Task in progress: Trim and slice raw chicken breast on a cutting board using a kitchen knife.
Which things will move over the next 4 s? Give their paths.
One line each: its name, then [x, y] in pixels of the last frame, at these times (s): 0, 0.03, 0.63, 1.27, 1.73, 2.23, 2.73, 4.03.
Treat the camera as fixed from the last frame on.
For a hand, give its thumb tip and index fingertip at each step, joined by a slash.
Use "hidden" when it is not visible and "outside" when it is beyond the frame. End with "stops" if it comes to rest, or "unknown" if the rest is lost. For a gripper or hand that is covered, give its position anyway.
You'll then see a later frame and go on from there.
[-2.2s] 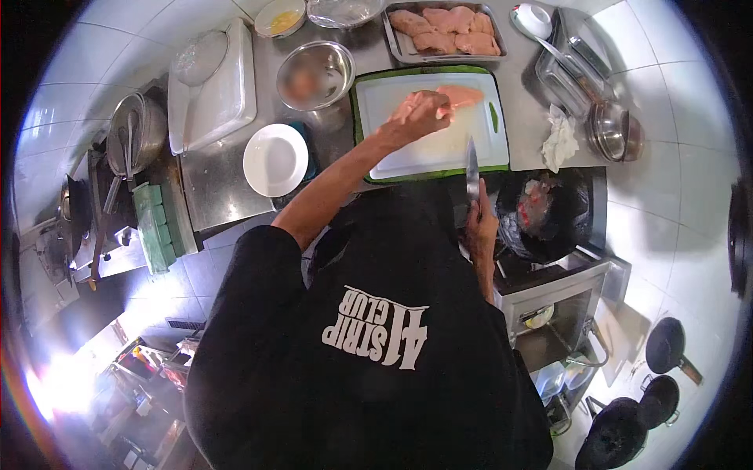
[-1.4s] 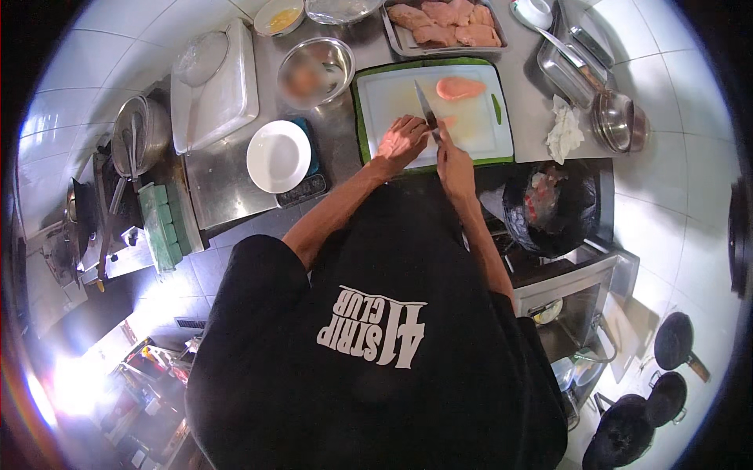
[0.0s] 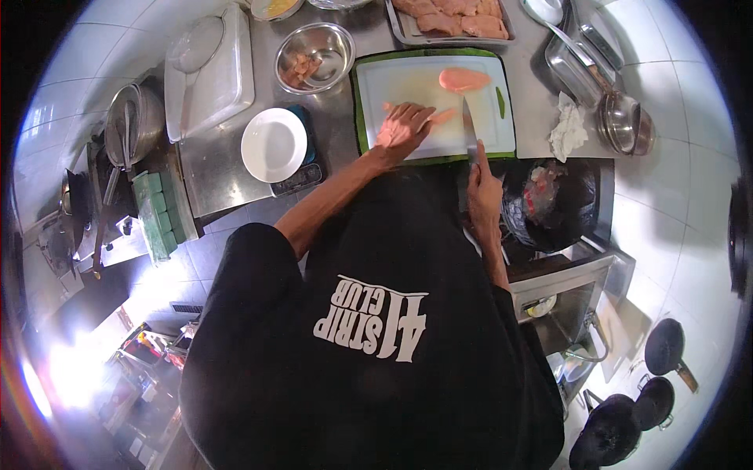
kitchen knife: [471, 134] [470, 134] [465, 138] [440, 121] [432, 101] [451, 134] [448, 127] [444, 108]
left hand: [432, 128]/[434, 116] [432, 125]/[434, 113] [422, 124]/[424, 117] [431, 127]/[432, 120] [430, 124]/[433, 117] [422, 116]/[428, 108] [438, 125]/[439, 117] [441, 123]/[442, 113]
right hand: [474, 166]/[481, 141] [475, 166]/[483, 141] [469, 170]/[478, 144] [448, 153]/[452, 124] [440, 132]/[445, 103] [459, 170]/[463, 140] [458, 165]/[463, 132] [455, 143]/[458, 111]

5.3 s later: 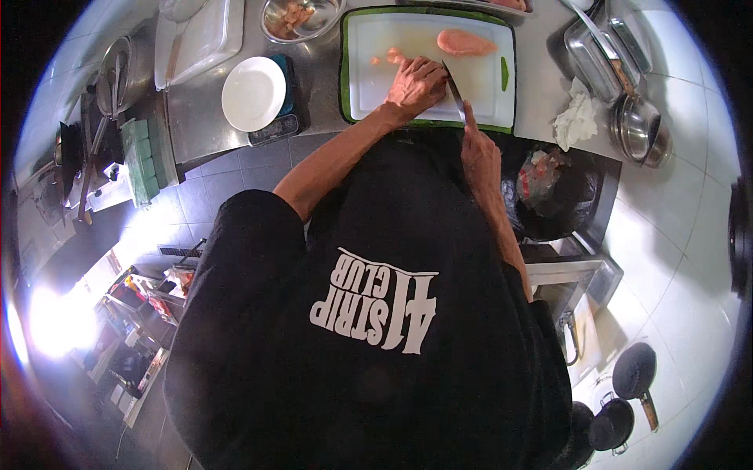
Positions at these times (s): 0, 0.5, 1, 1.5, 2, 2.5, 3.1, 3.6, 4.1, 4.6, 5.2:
kitchen knife: [456, 98] [450, 85] [487, 87] [504, 99] [485, 56] [507, 83] [510, 99] [517, 103] [518, 99] [516, 97] [523, 106]
small chicken fillet: [466, 42] [466, 42] [466, 42] [466, 42] [466, 42] [466, 42] [466, 42] [472, 48] [435, 32] [382, 5] outside
left hand: [440, 89]/[446, 74] [438, 84]/[442, 71] [393, 74]/[394, 49] [465, 88]/[446, 57] [439, 74]/[434, 69] [406, 88]/[410, 78] [400, 18]/[392, 9] [460, 44]/[451, 36] [438, 28]/[440, 25] outside outside
right hand: [469, 137]/[471, 103] [461, 123]/[462, 88] [493, 115]/[500, 87] [506, 122]/[514, 98] [496, 74]/[493, 51] [511, 107]/[515, 85] [513, 115]/[514, 103] [515, 129]/[525, 109] [517, 124]/[529, 104] [517, 122]/[528, 101] [519, 132]/[534, 112]

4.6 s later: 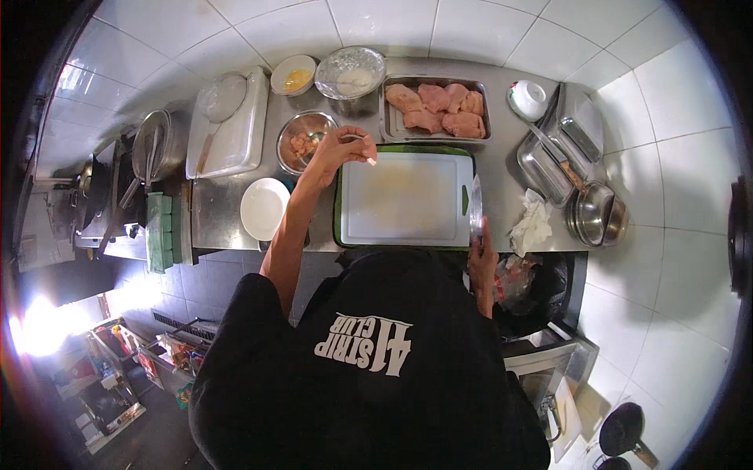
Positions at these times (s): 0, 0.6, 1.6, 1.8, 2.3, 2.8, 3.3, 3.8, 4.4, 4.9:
kitchen knife: [476, 216] [482, 224] [496, 221] [496, 224] [495, 230] [486, 233] [488, 246] [484, 236] [475, 235] [475, 236]
small chicken fillet: [366, 152] [474, 107] stops
large chicken breast: [462, 123] [462, 123] [467, 128] [456, 128] [410, 168] [403, 193] [413, 190] [409, 195] [405, 206] [428, 188]
left hand: [367, 140]/[367, 138] [483, 101]/[481, 97] [472, 125]/[470, 104] [455, 123]/[452, 100] [404, 165]/[401, 158] [422, 185]/[426, 181] [423, 181]/[422, 182] [396, 211]/[399, 207] [409, 199]/[399, 186] [433, 187]/[436, 174]
right hand: [477, 238]/[486, 218] [480, 246]/[492, 227] [491, 244]/[505, 227] [491, 248]/[505, 230] [490, 255]/[504, 237] [482, 258]/[495, 240] [484, 269]/[498, 251] [481, 264]/[494, 243] [476, 260]/[485, 240] [474, 263]/[483, 243]

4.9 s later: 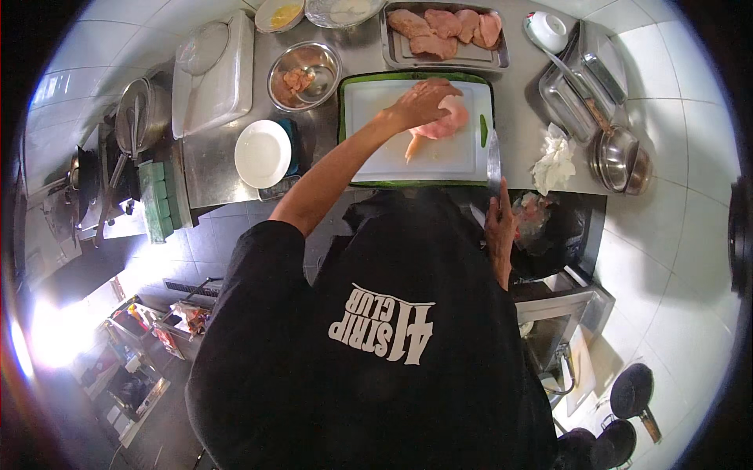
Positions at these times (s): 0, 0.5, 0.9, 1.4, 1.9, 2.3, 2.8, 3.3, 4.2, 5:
kitchen knife: [494, 170] [458, 141] [407, 119] [449, 159] [426, 156] [374, 133] [414, 168] [452, 169] [477, 161] [497, 179]
small chicken trimming: [413, 147] [401, 148] [395, 149] [391, 150] [374, 146] [377, 145] [383, 140] [378, 141] hidden hidden
left hand: [447, 117]/[450, 103] [416, 133]/[409, 130] [411, 141]/[406, 137] [387, 136]/[384, 135] [373, 162]/[366, 156] [383, 151]/[376, 145] [362, 132]/[359, 129] [372, 147]/[371, 137] [325, 77]/[324, 65] [443, 101]/[441, 102]
right hand: [494, 199]/[504, 178] [467, 173]/[471, 146] [429, 142]/[418, 116] [480, 189]/[468, 163] [445, 180]/[437, 154] [402, 158]/[388, 134] [445, 195]/[434, 170] [463, 195]/[463, 170] [483, 188]/[489, 163] [498, 205]/[506, 184]

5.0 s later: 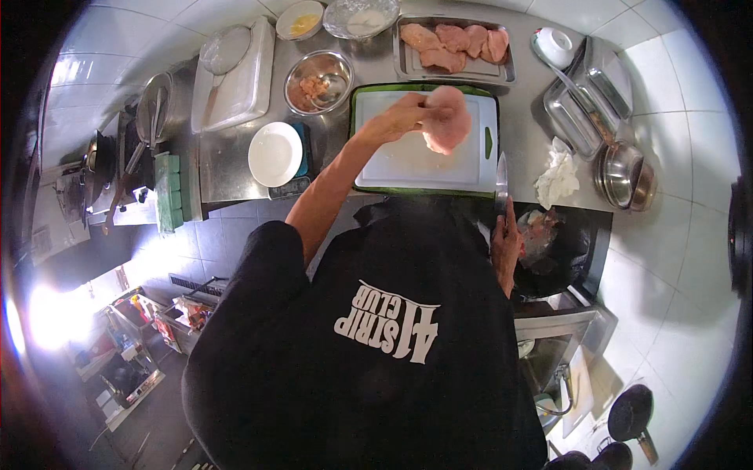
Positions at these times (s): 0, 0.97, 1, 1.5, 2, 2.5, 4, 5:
kitchen knife: [501, 193] [440, 155] [439, 155] [430, 138] [435, 141] [441, 144] [456, 146] [398, 138]
large chicken breast: [446, 119] [410, 123] [410, 123] [409, 124] [409, 125] [409, 126] [423, 134] [425, 132]
left hand: [449, 112]/[448, 114] [401, 151]/[399, 140] [400, 151]/[396, 140] [395, 128]/[395, 123] [395, 125]/[394, 118] [389, 128]/[390, 135] [410, 133]/[404, 132] [397, 143]/[401, 145]
right hand: [501, 218]/[510, 198] [457, 182]/[455, 158] [455, 180]/[453, 157] [444, 164]/[444, 145] [445, 165]/[447, 145] [451, 171]/[453, 147] [470, 172]/[470, 147] [412, 151]/[404, 127]

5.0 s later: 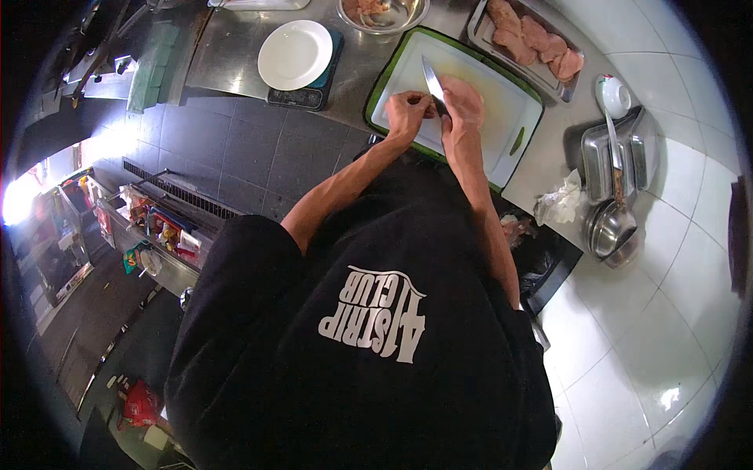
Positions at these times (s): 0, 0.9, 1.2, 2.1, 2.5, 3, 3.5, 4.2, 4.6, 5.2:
kitchen knife: [438, 94] [483, 143] [483, 144] [438, 92] [440, 92] [441, 102] [446, 127] [495, 139] [484, 142] [455, 102]
left hand: [429, 97]/[431, 100] [444, 88]/[447, 88] [445, 92]/[442, 94] [433, 92]/[434, 95] [432, 95]/[432, 97] [433, 99]/[432, 100] [431, 100]/[428, 101] [425, 94]/[415, 81] [442, 102]/[442, 105] [409, 101]/[404, 90]
right hand: [445, 113]/[449, 86] [486, 169]/[493, 146] [486, 171]/[494, 147] [447, 117]/[449, 88] [445, 120]/[449, 95] [447, 136]/[453, 106] [456, 154]/[456, 125] [501, 167]/[505, 139] [489, 172]/[496, 152] [470, 133]/[467, 104]

